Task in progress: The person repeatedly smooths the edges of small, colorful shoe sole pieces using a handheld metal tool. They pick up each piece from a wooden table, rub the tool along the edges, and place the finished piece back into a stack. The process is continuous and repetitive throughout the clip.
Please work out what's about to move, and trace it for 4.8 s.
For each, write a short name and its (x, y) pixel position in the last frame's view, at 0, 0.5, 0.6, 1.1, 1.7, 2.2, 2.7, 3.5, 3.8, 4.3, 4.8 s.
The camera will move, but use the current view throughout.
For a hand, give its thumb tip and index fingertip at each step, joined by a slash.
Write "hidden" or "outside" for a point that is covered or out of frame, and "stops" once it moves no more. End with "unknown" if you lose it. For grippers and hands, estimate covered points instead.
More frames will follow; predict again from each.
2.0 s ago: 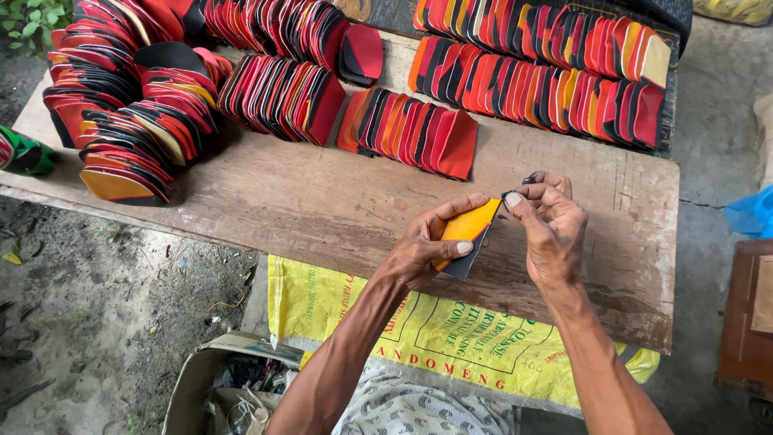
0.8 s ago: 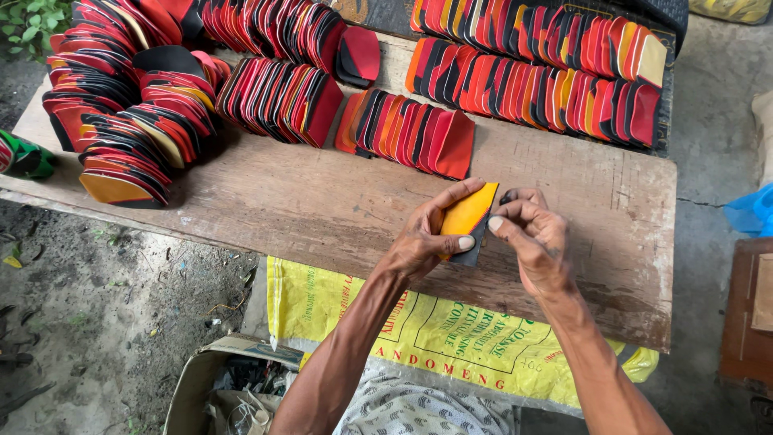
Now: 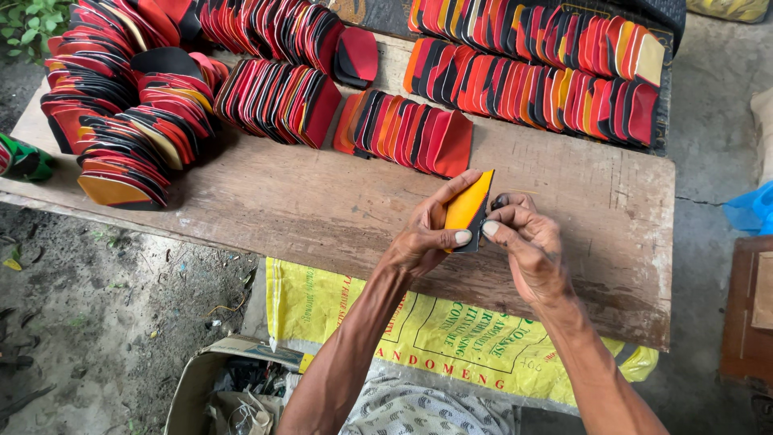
yellow and black sole piece: (469, 210) (468, 209) (470, 209) (468, 201) (464, 194) (464, 193) (461, 191) (469, 199) (468, 200) (467, 195) (472, 204)
left hand: (465, 240)/(477, 176) (466, 243)/(479, 174) (468, 244)/(480, 174) (462, 235)/(475, 168) (462, 226)/(468, 160) (463, 224)/(468, 158) (462, 223)/(465, 157) (470, 236)/(475, 165) (470, 235)/(476, 163) (464, 228)/(472, 162) (471, 240)/(480, 167)
right hand: (492, 233)/(490, 229) (488, 236)/(487, 233) (492, 231)/(490, 228) (487, 240)/(485, 237) (485, 231)/(482, 232) (484, 238)/(483, 234) (484, 232)/(482, 233) (492, 216)/(492, 213) (489, 230)/(487, 226) (486, 240)/(486, 237) (493, 222)/(494, 215)

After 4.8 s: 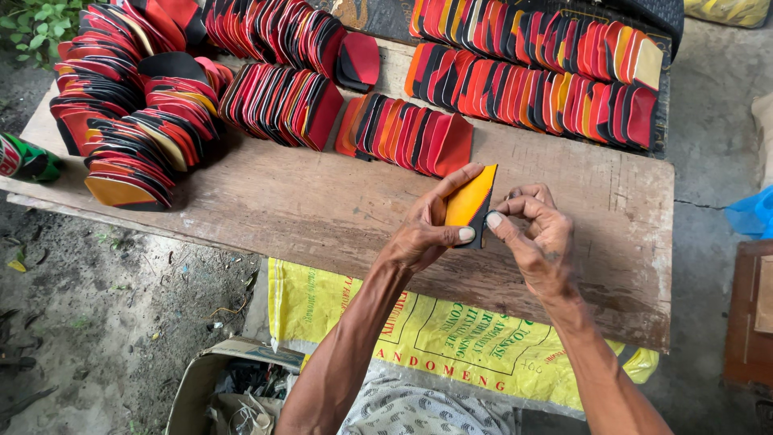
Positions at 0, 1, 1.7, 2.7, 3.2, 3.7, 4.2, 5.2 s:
yellow and black sole piece: (471, 205) (475, 224) hidden (449, 155) stops
small black edging tool: (490, 217) (515, 191) (512, 215) (471, 218) (427, 216) (265, 247) (279, 241) (364, 208)
small stack of sole pieces: (129, 172) (129, 172) (129, 172) (129, 172) (129, 172) (129, 172) (128, 178) (278, 195)
orange and black sole piece: (122, 193) (122, 193) (122, 193) (122, 193) (122, 193) (122, 193) (126, 206) (281, 209)
left hand: (470, 241)/(480, 170) (468, 259)/(488, 185) (467, 159)/(474, 131) (343, 256)/(338, 228) (223, 247)/(193, 206) (88, 211)/(43, 117) (87, 214)/(59, 141) (266, 216)/(225, 190)
right hand: (492, 223)/(493, 216) (515, 196)/(519, 192) (514, 220)/(516, 216) (472, 224)/(475, 216) (435, 220)/(438, 211) (270, 250)/(269, 242) (282, 244)/(284, 236) (370, 215)/(373, 203)

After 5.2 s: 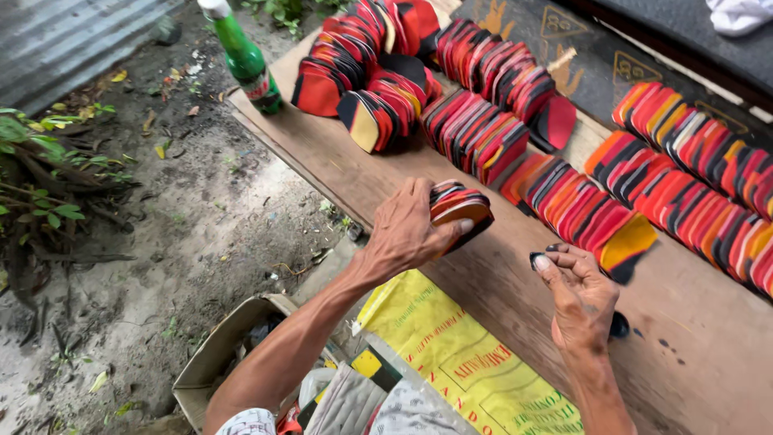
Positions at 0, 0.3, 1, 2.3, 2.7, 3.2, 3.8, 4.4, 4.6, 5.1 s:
small black edging tool: (536, 259) (539, 281) (627, 304) (618, 325) (620, 328) (684, 327) (668, 325) (652, 331) (651, 333) (660, 332)
small stack of sole pieces: (457, 211) (444, 234) (433, 231) (432, 224) stops
orange and black sole piece: (465, 226) (458, 252) (465, 246) (483, 254) (533, 267) (605, 285) (645, 308) (641, 304) (640, 300) (641, 309)
left hand: (467, 228)/(434, 191) (466, 232)/(416, 177) (461, 230)/(398, 194) (466, 259)/(493, 230) (478, 263)/(508, 250) (604, 298)/(616, 266) (640, 328)/(660, 284) (640, 320)/(657, 280) (638, 318)/(657, 276) (633, 326)/(656, 289)
right hand: (540, 268)/(549, 259) (542, 284)/(548, 276) (630, 313)/(635, 303) (623, 335)/(627, 326) (623, 337)/(629, 327) (687, 340)/(695, 331) (671, 335)/(671, 329) (652, 342)/(653, 334) (649, 343)/(649, 337) (663, 341)/(666, 332)

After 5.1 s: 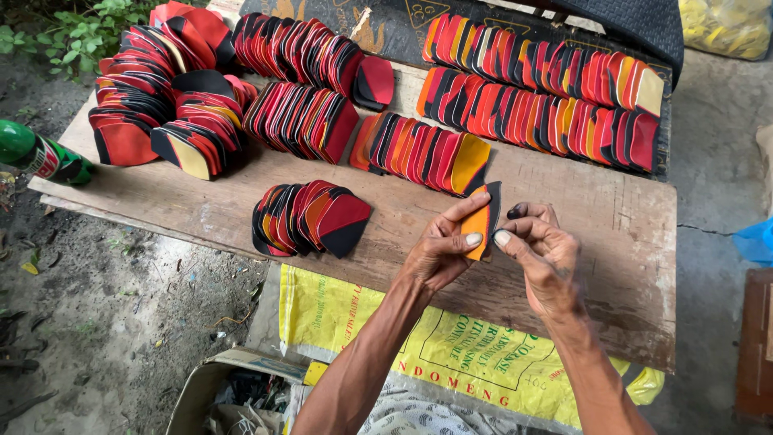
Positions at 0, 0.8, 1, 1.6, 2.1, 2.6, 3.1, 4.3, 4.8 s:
small black edging tool: (499, 234) (501, 232) (500, 233) (509, 224) (509, 221) (504, 232) (524, 216) (516, 216) (502, 231)
orange and black sole piece: (481, 221) (482, 225) (481, 227) (484, 236) (482, 244) (482, 242) (481, 248) (480, 246) (481, 229)
left hand: (475, 240)/(488, 198) (477, 243)/(488, 203) (475, 245)/(486, 204) (475, 255)/(491, 209) (475, 257)/(494, 213) (475, 253)/(494, 211) (469, 261)/(494, 217) (469, 259)/(494, 216) (474, 249)/(492, 196)
right hand: (503, 240)/(503, 232) (503, 238)/(503, 233) (502, 239)/(503, 232) (511, 229)/(512, 223) (513, 227)/(511, 221) (507, 236)/(507, 231) (527, 222)/(528, 218) (521, 219)/(520, 218) (505, 239)/(505, 235)

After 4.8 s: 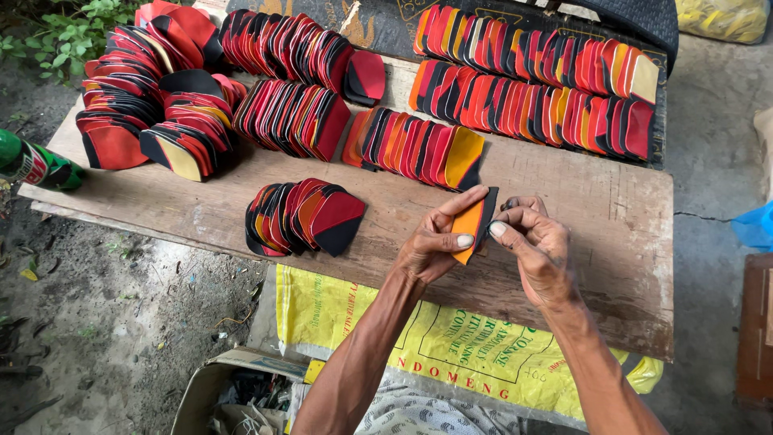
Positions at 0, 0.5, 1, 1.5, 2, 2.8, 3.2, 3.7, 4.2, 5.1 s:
small black edging tool: (494, 226) (485, 234) (496, 239) (501, 238) (498, 234) (491, 236) (476, 231) (482, 225) (497, 227) (483, 242)
orange and black sole piece: (473, 225) (472, 211) (476, 156) (497, 162) (520, 152) (504, 171) stops
red and black sole piece: (338, 222) (338, 222) (338, 222) (338, 222) (338, 222) (338, 222) (352, 216) (406, 229) (468, 222) (468, 218)
left hand: (466, 245)/(484, 191) (472, 230)/(478, 178) (465, 164)/(481, 120) (487, 158)/(501, 137) (508, 152)/(527, 138) (442, 172)/(443, 138) (330, 230)/(346, 197) (407, 227)/(404, 212) (466, 239)/(475, 190) (468, 232)/(475, 185)
right hand: (497, 234)/(497, 230) (488, 239)/(488, 234) (498, 244)/(504, 238) (505, 242)/(506, 239) (502, 242)/(505, 238) (492, 243)/(497, 236) (482, 233)/(475, 228) (482, 230)/(485, 223) (505, 233)/(503, 226) (487, 250)/(486, 244)

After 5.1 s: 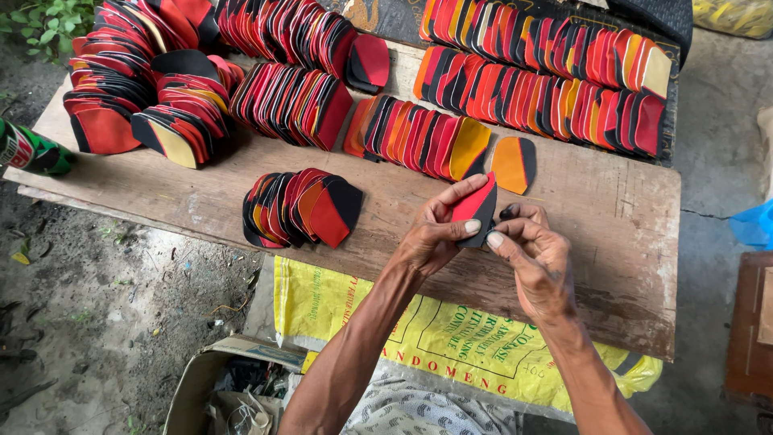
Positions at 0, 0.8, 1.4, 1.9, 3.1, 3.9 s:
small black edging tool: (492, 237) (515, 213) (522, 212) (508, 223) (502, 222) (517, 208)
red and black sole piece: (475, 211) (479, 241) (476, 242) (474, 239) (481, 210) (483, 223)
left hand: (476, 226)/(484, 178) (471, 260)/(494, 216) (466, 262)/(491, 215) (466, 259)/(492, 213) (481, 240)/(495, 179) (481, 255)/(499, 191)
right hand: (495, 245)/(494, 238) (521, 217)/(518, 213) (527, 213)/(525, 209) (514, 225)/(511, 221) (506, 226)/(504, 224) (524, 210)/(522, 207)

